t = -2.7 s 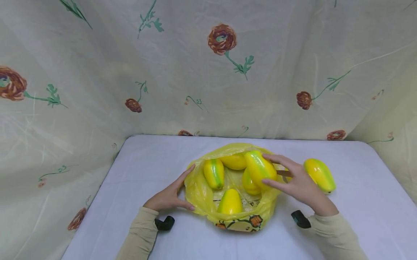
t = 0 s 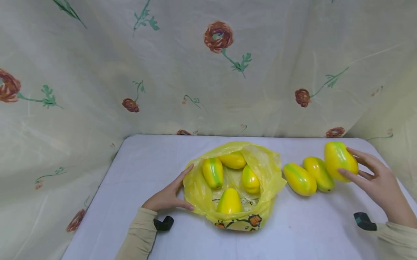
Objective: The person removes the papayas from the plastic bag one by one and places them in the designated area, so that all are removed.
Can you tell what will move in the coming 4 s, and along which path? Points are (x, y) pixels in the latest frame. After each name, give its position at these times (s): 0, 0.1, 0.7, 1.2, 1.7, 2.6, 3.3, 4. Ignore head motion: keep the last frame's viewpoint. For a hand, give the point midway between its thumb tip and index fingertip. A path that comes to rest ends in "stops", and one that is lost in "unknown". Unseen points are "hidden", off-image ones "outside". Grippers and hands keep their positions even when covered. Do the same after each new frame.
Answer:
yellow-green papaya: (341, 161) (341, 162) (345, 164) (344, 168) (343, 173) stops
right hand: (338, 156) (340, 157) (343, 159) (341, 162) (339, 165) (341, 164) (342, 154) (298, 160)

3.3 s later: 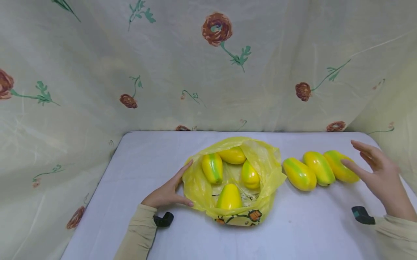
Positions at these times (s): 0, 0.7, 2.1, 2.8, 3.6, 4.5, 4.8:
right hand: (343, 149) (298, 156) (243, 158) (227, 159) (213, 159) (210, 162) (210, 162)

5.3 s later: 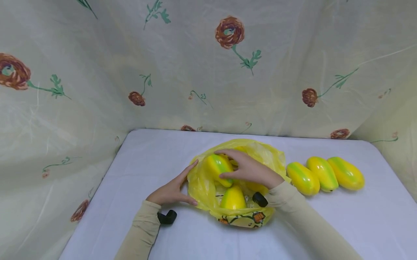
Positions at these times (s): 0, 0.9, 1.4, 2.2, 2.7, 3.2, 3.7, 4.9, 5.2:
yellow-green papaya: (220, 170) (235, 173) (251, 172) (266, 176) (271, 178) (277, 181) (282, 186) (294, 201) (297, 202)
right hand: (221, 162) (237, 165) (253, 163) (267, 167) (272, 169) (277, 171) (280, 176) (288, 192) (289, 196)

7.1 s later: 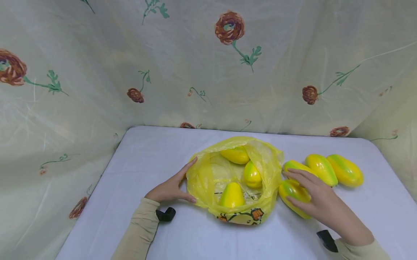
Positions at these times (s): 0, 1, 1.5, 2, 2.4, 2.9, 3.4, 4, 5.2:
yellow-green papaya: (235, 154) (235, 154) (235, 154) (235, 154) (235, 154) (235, 154) (232, 154) (232, 155) (228, 159)
right hand: (284, 182) (261, 172) (250, 168) (245, 162) (237, 162) (231, 161) (231, 158) (231, 155) (227, 159)

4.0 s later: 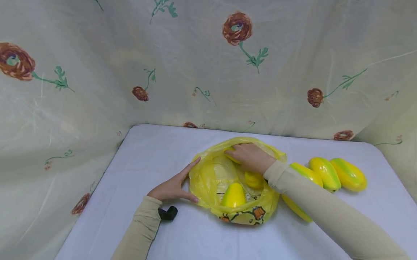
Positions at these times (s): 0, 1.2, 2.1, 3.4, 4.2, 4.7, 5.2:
yellow-green papaya: (236, 155) (232, 160) (228, 164) (245, 167) (260, 172) (272, 174) (291, 177)
right hand: (235, 155) (230, 160) (228, 166) (243, 169) (258, 172) (270, 174) (286, 178)

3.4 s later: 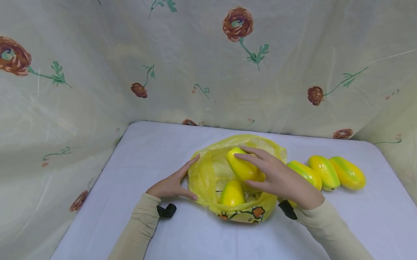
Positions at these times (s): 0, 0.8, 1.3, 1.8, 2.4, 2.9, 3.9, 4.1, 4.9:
yellow-green papaya: (244, 165) (259, 170) (272, 172) (291, 175) (306, 181) (321, 188) (332, 204) (332, 207) (331, 212)
right hand: (243, 167) (257, 170) (270, 172) (286, 176) (301, 181) (314, 185) (325, 200) (325, 203) (321, 206)

